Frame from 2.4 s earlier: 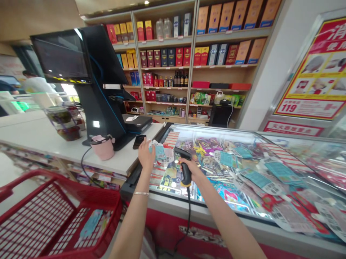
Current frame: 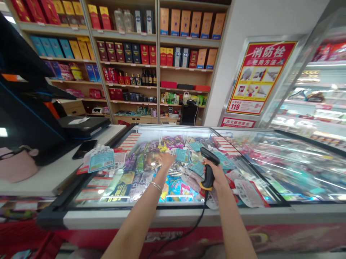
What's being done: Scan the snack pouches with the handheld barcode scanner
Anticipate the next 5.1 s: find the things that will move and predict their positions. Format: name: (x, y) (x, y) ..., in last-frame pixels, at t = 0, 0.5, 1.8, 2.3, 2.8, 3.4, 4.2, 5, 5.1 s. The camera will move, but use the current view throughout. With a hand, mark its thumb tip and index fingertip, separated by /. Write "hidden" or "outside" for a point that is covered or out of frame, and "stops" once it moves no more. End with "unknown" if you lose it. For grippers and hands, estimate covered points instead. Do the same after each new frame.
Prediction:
black and yellow barcode scanner: (209, 167) (211, 171) (194, 174) (146, 168) (134, 165) (136, 165) (224, 170) (211, 175) (211, 175)
teal snack pouch: (181, 155) (184, 157) (165, 153) (104, 150) (101, 155) stops
teal snack pouch: (196, 147) (196, 147) (196, 147) (196, 147) (196, 147) (196, 147) (196, 147) (185, 154) (185, 152)
left hand: (175, 156)/(169, 157) (175, 152)/(174, 154) (155, 142)/(156, 143) (91, 142)/(97, 139) (103, 153)/(102, 149) (104, 153)/(103, 149) (189, 152)/(192, 148) (184, 159)/(175, 154) (184, 158)/(179, 155)
right hand: (203, 159)/(205, 161) (204, 162)/(206, 164) (185, 169)/(187, 173) (139, 162)/(141, 163) (129, 159)/(130, 161) (131, 159)/(133, 161) (218, 161)/(219, 164) (205, 166)/(207, 168) (204, 166)/(206, 168)

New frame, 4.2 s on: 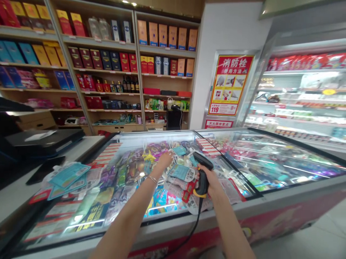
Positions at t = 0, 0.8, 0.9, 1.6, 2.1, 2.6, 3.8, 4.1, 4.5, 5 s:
black and yellow barcode scanner: (203, 173) (191, 180) (191, 180) (188, 177) (166, 174) (110, 187) (110, 192) (107, 194) (129, 190) (181, 187)
teal snack pouch: (180, 150) (169, 160) (169, 158) (172, 157) (124, 147) hidden (32, 200) (43, 195) (27, 211) (32, 217)
left hand: (173, 158)/(175, 154) (167, 166)/(159, 161) (168, 165)/(163, 162) (169, 162)/(172, 158) (123, 153)/(125, 154) unknown
right hand: (197, 164)/(198, 167) (185, 171)/(187, 172) (184, 171)/(186, 173) (183, 168)/(186, 171) (161, 166)/(164, 167) (103, 181)/(105, 183) (103, 187)/(105, 188) (101, 187)/(102, 189) (120, 184)/(123, 185) (172, 179)/(176, 179)

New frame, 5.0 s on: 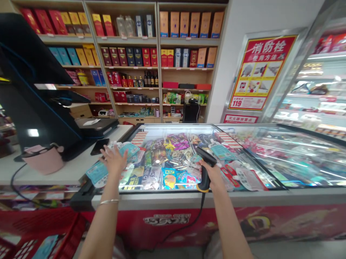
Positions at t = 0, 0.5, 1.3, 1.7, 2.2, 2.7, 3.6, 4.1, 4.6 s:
black and yellow barcode scanner: (205, 168) (240, 178) (228, 174) (216, 169) (206, 166) (164, 165) (159, 170) (217, 174) (239, 181)
teal snack pouch: (197, 160) (197, 160) (193, 148) (189, 147) hidden hidden (126, 149) (123, 147) (123, 147)
right hand: (198, 160)/(201, 161) (232, 167)/(233, 170) (219, 165)/(221, 168) (210, 168)/(212, 165) (198, 162)/(200, 165) (157, 160)/(161, 160) (153, 164)/(156, 166) (209, 165)/(212, 168) (231, 171)/(233, 173)

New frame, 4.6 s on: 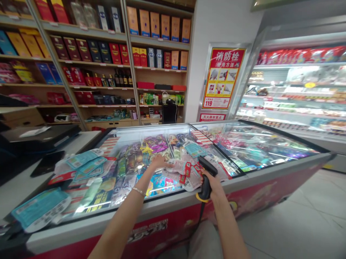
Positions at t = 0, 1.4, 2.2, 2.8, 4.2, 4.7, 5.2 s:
black and yellow barcode scanner: (207, 176) (194, 175) (184, 171) (118, 174) (187, 155) (201, 170) (199, 169)
red and white snack pouch: (177, 167) (161, 154) (155, 152) (88, 156) (93, 154) stops
red and white snack pouch: (172, 174) (172, 174) (172, 174) (172, 174) (172, 174) (174, 174) (167, 154)
left hand: (174, 165)/(166, 163) (154, 143)/(148, 136) (146, 141)/(144, 138) (77, 153)/(77, 150) (156, 163)/(155, 159) (164, 179)/(159, 172) (167, 143)/(165, 141)
right hand: (200, 168)/(202, 169) (187, 176)/(190, 172) (177, 170)/(180, 171) (108, 170)/(113, 170) (180, 150)/(183, 151) (194, 164)/(196, 165) (192, 165)/(194, 168)

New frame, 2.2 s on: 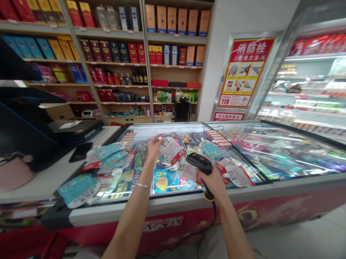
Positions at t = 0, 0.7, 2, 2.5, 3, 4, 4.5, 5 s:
black and yellow barcode scanner: (203, 171) (138, 167) (206, 155) (221, 172) (219, 170) (197, 168) (147, 171) (139, 176)
red and white snack pouch: (172, 150) (112, 148) (116, 147) (116, 147) (116, 147) (116, 147) hidden hidden
red and white snack pouch: (189, 172) (189, 172) (189, 172) (191, 173) (184, 152) (165, 149) (113, 144) (121, 145)
left hand: (164, 138)/(161, 134) (103, 145)/(103, 142) (172, 160)/(171, 156) (180, 177)/(175, 169) (184, 141)/(182, 139) (162, 136)/(160, 137) (103, 135)/(99, 134) (116, 149)/(116, 146)
right hand: (195, 169)/(199, 170) (130, 163)/(134, 163) (199, 149)/(201, 151) (213, 164)/(215, 166) (210, 166)/(213, 168) (189, 165)/(191, 168) (138, 167)/(142, 167) (132, 171)/(135, 172)

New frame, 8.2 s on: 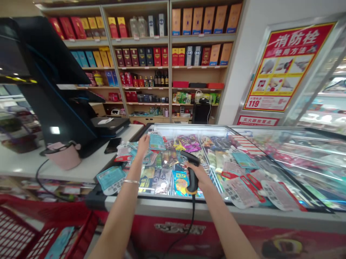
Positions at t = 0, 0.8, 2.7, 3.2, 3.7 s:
black and yellow barcode scanner: (192, 169) (174, 169) (278, 186) (238, 177) (226, 175)
teal snack pouch: (156, 142) (140, 144) stops
teal snack pouch: (244, 160) (244, 160) (239, 157) (205, 144) (195, 141)
left hand: (148, 136)/(149, 140) (138, 144)/(137, 141) (226, 151)/(228, 155) (198, 142)/(196, 146) (187, 139)/(186, 143)
right hand: (184, 163)/(186, 164) (169, 163)/(170, 164) (269, 175)/(271, 179) (229, 171)/(232, 174) (216, 167)/(219, 169)

